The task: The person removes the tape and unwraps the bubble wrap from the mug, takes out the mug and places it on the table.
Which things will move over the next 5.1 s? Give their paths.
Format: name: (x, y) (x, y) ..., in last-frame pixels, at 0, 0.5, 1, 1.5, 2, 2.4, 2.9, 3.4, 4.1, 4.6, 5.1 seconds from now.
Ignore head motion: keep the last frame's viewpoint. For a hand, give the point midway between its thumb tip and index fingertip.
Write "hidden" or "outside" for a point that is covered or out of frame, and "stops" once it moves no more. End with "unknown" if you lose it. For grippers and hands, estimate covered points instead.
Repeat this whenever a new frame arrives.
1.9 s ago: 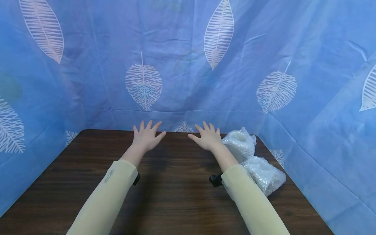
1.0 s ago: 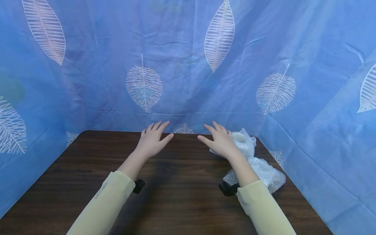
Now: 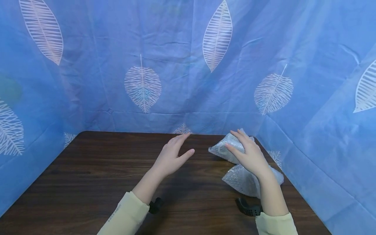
left hand: (197, 141) (207, 147) (215, 152) (222, 157) (229, 164) (235, 167) (241, 171) (245, 174) (247, 176) (247, 176) (247, 172)
right hand: (233, 138) (247, 143) (261, 149) (271, 155) (274, 162) (275, 165) (275, 167) (272, 170) (270, 170) (268, 170) (267, 167)

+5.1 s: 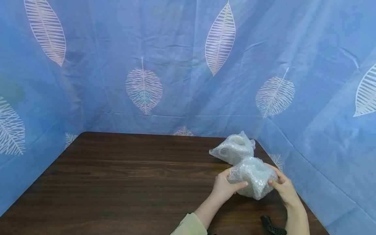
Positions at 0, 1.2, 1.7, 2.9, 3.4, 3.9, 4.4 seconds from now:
bubble wrap sheet: (252, 178) (236, 169) (220, 164) (185, 157) (178, 155) stops
cream ceramic mug: (251, 181) (235, 173) (219, 167) (185, 160) (178, 158) stops
left hand: (247, 175) (232, 164) (216, 159) (180, 153) (173, 152) stops
right hand: (268, 170) (252, 162) (236, 157) (200, 149) (193, 148) stops

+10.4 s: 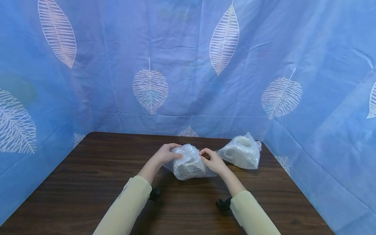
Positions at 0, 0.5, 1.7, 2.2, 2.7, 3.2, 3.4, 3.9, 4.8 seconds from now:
clear tape strip: hidden hidden hidden hidden hidden hidden (199, 145) (199, 143) (184, 132)
left hand: (187, 151) (187, 151) (190, 151) (191, 151) (190, 151) (190, 149) (189, 148) (188, 146) (177, 148)
right hand: (204, 157) (201, 151) (203, 150) (203, 148) (204, 146) (204, 149) (204, 150) (204, 150) (200, 153)

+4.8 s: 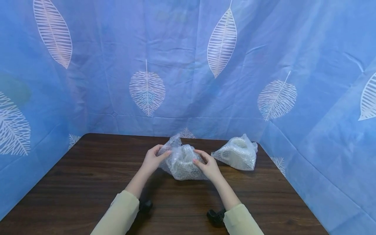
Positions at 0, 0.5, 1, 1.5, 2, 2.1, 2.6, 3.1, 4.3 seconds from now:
bubble wrap sheet: (184, 161) (181, 161) (180, 162) (179, 163) (179, 163) (179, 163) (178, 164) (178, 164) (176, 162)
clear tape strip: (182, 134) (173, 134) (164, 135) (154, 136) (149, 138) (149, 138) (143, 143) (141, 153) (133, 163)
left hand: (174, 150) (167, 156) (163, 160) (162, 161) (157, 165) (157, 166) (156, 164) (157, 165) (162, 159)
right hand: (197, 155) (195, 156) (194, 157) (195, 154) (198, 152) (198, 152) (200, 145) (197, 139) (188, 146)

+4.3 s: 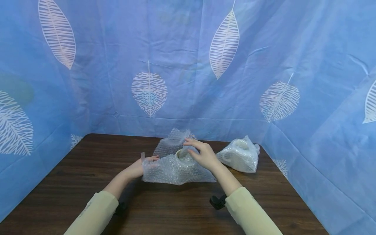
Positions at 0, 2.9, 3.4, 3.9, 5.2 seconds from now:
bubble wrap sheet: (177, 163) (176, 161) (177, 160) (175, 164) (174, 171)
right hand: (190, 148) (204, 156) (209, 161) (212, 174) (208, 181)

